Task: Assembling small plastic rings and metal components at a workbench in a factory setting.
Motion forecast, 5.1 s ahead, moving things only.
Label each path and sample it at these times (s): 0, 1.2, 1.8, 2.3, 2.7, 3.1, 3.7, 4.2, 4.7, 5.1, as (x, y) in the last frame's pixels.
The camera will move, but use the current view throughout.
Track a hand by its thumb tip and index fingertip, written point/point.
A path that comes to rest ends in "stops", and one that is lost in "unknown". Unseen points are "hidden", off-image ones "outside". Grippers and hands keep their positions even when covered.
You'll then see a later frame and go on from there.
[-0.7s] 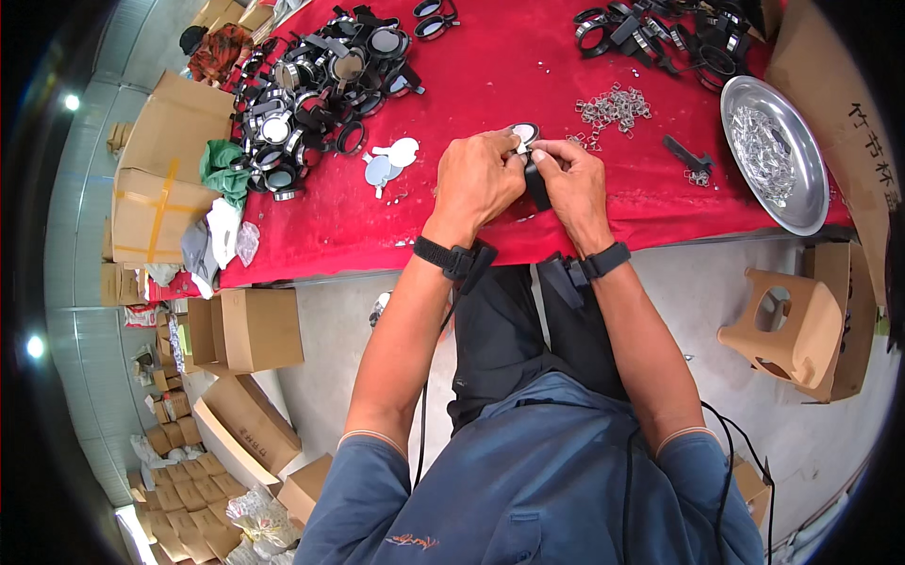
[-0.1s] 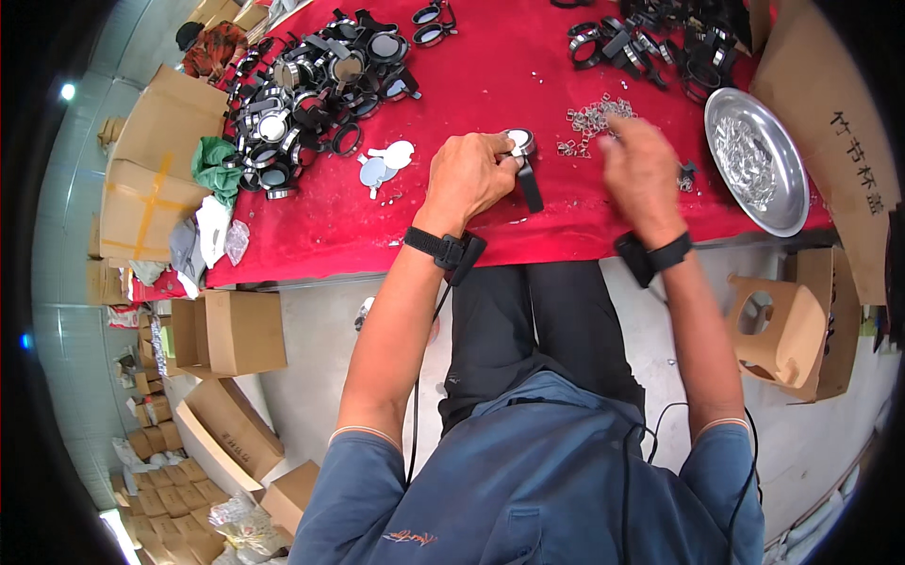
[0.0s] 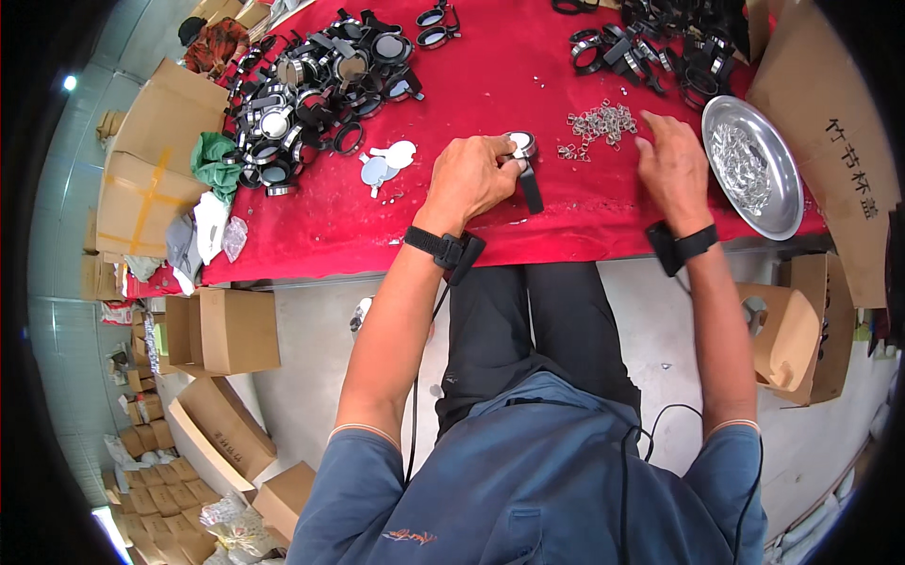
black handled ring with fitted metal lid: (522, 150) (551, 142) (472, 74) (453, 18) stops
black handled ring with metal band: (587, 56) (587, 56) (587, 56) (587, 56) (591, 46) (521, 70) (508, 211) (540, 137) stops
round metal lid with tab: (399, 154) (399, 154) (399, 154) (399, 154) (399, 154) (399, 154) (399, 154) (410, 153) (463, 140) (520, 172)
black L-shaped tool: hidden hidden (659, 163) (663, 144) stops
left hand: (517, 160)/(512, 144) (538, 171)/(528, 142) (481, 105)/(462, 60) (540, 27)/(525, 3) (577, 34)/(560, 38) (502, 64)/(497, 71) (484, 221)/(484, 195) (405, 160)/(405, 140) (462, 145)/(462, 131) (515, 175)/(519, 156)
right hand: (643, 136)/(646, 113) (534, 155)/(550, 141) (659, 160)/(659, 150) (651, 166)/(655, 145) (648, 163)/(653, 144) (649, 158)/(655, 144) (541, 235)/(543, 218) (553, 173)/(568, 147) (504, 178)/(515, 148) (552, 190)/(558, 161)

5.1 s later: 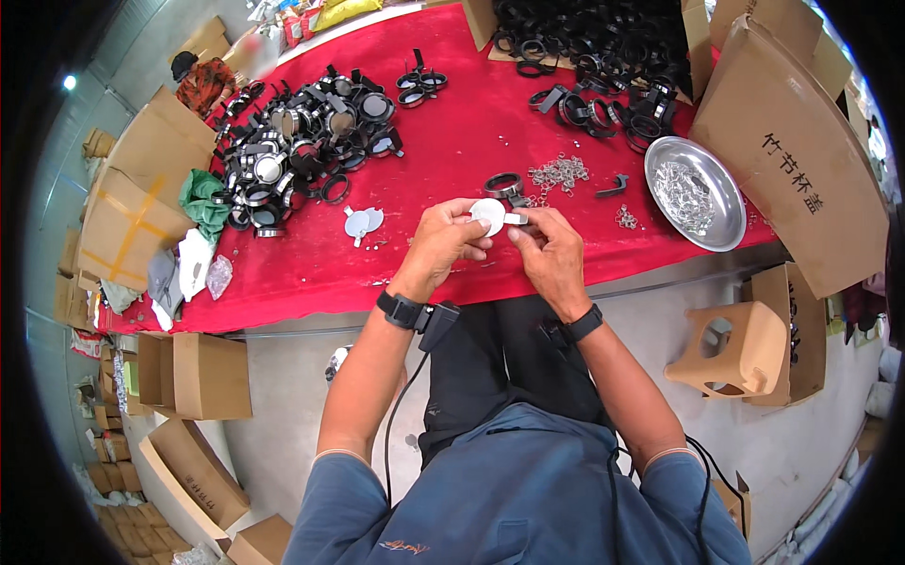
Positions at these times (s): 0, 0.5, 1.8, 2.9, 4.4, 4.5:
black handled ring with metal band: (503, 186) (503, 186) (488, 197) (494, 214) (497, 205) (496, 206)
round metal lid with tab: (488, 216) (507, 202) (493, 191) (488, 201) (491, 194) (490, 194)
left hand: (484, 219)/(486, 204) (487, 205)/(486, 192) (483, 202)/(481, 186) (503, 233)/(489, 198) (505, 223)/(490, 193) (505, 223)/(490, 193)
right hand: (515, 230)/(520, 205) (532, 214)/(533, 200) (497, 200)/(501, 197) (513, 194)/(521, 195) (555, 201)/(549, 194) (554, 201)/(548, 195)

